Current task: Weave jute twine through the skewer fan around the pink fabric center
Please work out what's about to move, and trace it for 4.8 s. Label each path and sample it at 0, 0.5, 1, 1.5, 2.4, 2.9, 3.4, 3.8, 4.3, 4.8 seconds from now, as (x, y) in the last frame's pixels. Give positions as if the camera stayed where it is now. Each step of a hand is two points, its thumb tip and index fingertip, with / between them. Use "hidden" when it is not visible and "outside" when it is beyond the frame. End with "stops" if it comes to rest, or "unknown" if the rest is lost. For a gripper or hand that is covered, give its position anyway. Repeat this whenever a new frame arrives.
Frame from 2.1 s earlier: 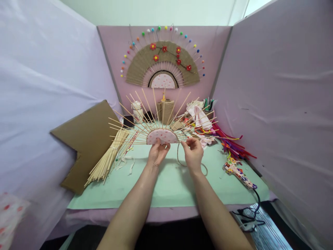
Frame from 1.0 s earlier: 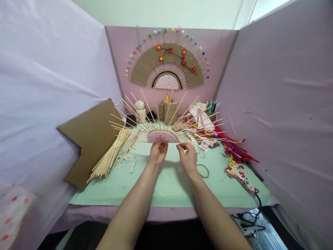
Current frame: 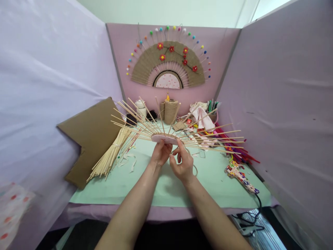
length of jute twine: (193, 164) (172, 162) (172, 159) (184, 166) (188, 166) (178, 167) (176, 169) stops
colorful patterned hot glue gun: (240, 176) (240, 176) (240, 176) (240, 176) (234, 175) (196, 163) (189, 161) (187, 165) stops
right hand: (172, 155)/(178, 139) (174, 155)/(173, 155) (175, 151)/(173, 149) (193, 166)/(191, 162) (226, 181)/(224, 176) (191, 169)/(191, 168) (186, 166)/(184, 163) (185, 168)/(184, 165) (185, 169)/(184, 167) (185, 168)/(185, 169)

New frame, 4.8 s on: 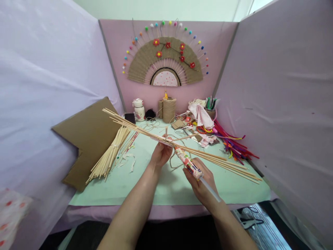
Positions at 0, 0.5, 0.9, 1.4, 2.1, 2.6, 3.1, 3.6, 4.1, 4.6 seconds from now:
colorful patterned hot glue gun: (189, 164) (190, 163) (192, 163) (193, 162) (193, 162) stops
right hand: (185, 167)/(184, 168) (186, 167)/(185, 167) (187, 167)/(188, 171) (188, 165)/(189, 170) (189, 166)/(189, 167) (188, 166)/(188, 167) (190, 165)/(190, 169) stops

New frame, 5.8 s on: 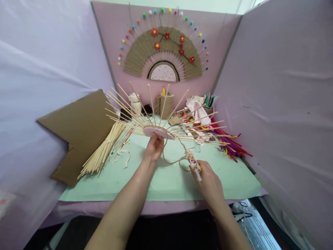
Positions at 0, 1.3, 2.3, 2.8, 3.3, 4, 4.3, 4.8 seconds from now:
skewer fan with pink fabric center: (159, 131) (159, 130) (158, 129) (158, 130) (157, 129) (165, 132) (165, 132) (167, 134)
length of jute twine: (173, 162) (167, 157) (175, 159) (173, 160) (169, 154) (172, 153) stops
colorful patterned hot glue gun: (193, 164) (214, 161) stops
left hand: (156, 133)/(155, 131) (161, 132)/(157, 132) (159, 132)/(156, 132) (157, 132)/(154, 133) (155, 132)/(153, 133) (166, 135)/(162, 134) (167, 136)/(163, 134) (171, 138)/(167, 135)
right hand: (195, 166)/(195, 166) (170, 140)/(175, 141) (180, 141)/(175, 138) (176, 144)/(172, 141) (174, 146)/(172, 144) (180, 144)/(182, 137) (182, 145)/(185, 137) (183, 145)/(185, 137)

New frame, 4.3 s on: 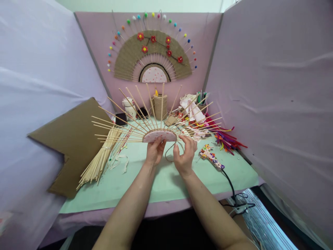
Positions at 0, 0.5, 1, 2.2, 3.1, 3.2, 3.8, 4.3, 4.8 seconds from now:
length of jute twine: (168, 153) (168, 153) (167, 153) (167, 154) (168, 157) (167, 157) (168, 157) (168, 160) (170, 157)
left hand: (162, 137)/(158, 136) (165, 139)/(162, 136) (166, 138)/(162, 136) (157, 134)/(156, 134) (155, 135)/(157, 132) (150, 134)/(155, 131) (146, 133)/(149, 129) (150, 133)/(153, 131) (161, 136)/(160, 133)
right hand: (177, 145)/(179, 136) (178, 145)/(179, 136) (177, 145)/(181, 135) (171, 142)/(172, 142) (174, 141)/(174, 144) (173, 141)/(174, 144) (174, 141)/(174, 142) (172, 141)/(172, 143) (172, 141)/(173, 137)

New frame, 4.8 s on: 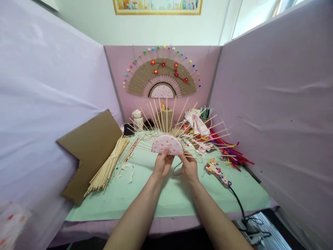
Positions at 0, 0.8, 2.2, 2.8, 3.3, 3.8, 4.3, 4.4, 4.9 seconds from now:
skewer fan with pink fabric center: (167, 142) (165, 139) (157, 140) (157, 138) (158, 147) (172, 137) (171, 138) stops
length of jute twine: (176, 168) (179, 166) (169, 171) (166, 176) (166, 178) (167, 171) (165, 172) stops
left hand: (168, 147)/(167, 144) (161, 146)/(162, 140) (158, 147)/(160, 142) (156, 147)/(158, 140) (160, 150)/(163, 147) (169, 149)/(167, 142) (159, 144)/(160, 140) (159, 144)/(160, 139) (165, 145)/(161, 138)
right hand: (179, 153)/(179, 149) (176, 157)/(176, 156) (163, 157)/(161, 157) (156, 150)/(156, 146) (169, 143)/(167, 149) (183, 141)/(185, 141) (181, 143)/(183, 143) (181, 143)/(183, 143) (179, 144)/(180, 143)

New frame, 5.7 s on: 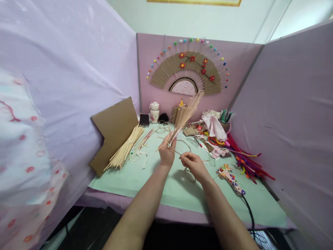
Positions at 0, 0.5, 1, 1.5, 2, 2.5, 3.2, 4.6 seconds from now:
skewer fan with pink fabric center: (176, 132) (181, 133) (184, 138) (190, 135) (183, 130) (186, 125) (199, 114) (194, 123)
length of jute twine: (186, 167) (185, 171) (185, 170) (190, 169) (185, 160) (196, 169) (196, 164) (193, 161)
colorful patterned hot glue gun: (230, 178) (230, 178) (230, 178) (230, 178) (230, 178) (230, 173) (244, 150) hidden
left hand: (175, 139)/(172, 132) (188, 145)/(190, 139) (190, 148)/(195, 139) (190, 145)/(197, 134) (182, 141)/(189, 131) (181, 137)/(187, 128) (194, 123)/(196, 110) (194, 131)/(206, 122)
right hand: (180, 157)/(181, 160) (183, 154)/(187, 140) (194, 150)/(192, 144) (194, 149)/(197, 145) (183, 161)/(178, 155) (228, 177)/(234, 172) (236, 153)/(230, 158) unknown

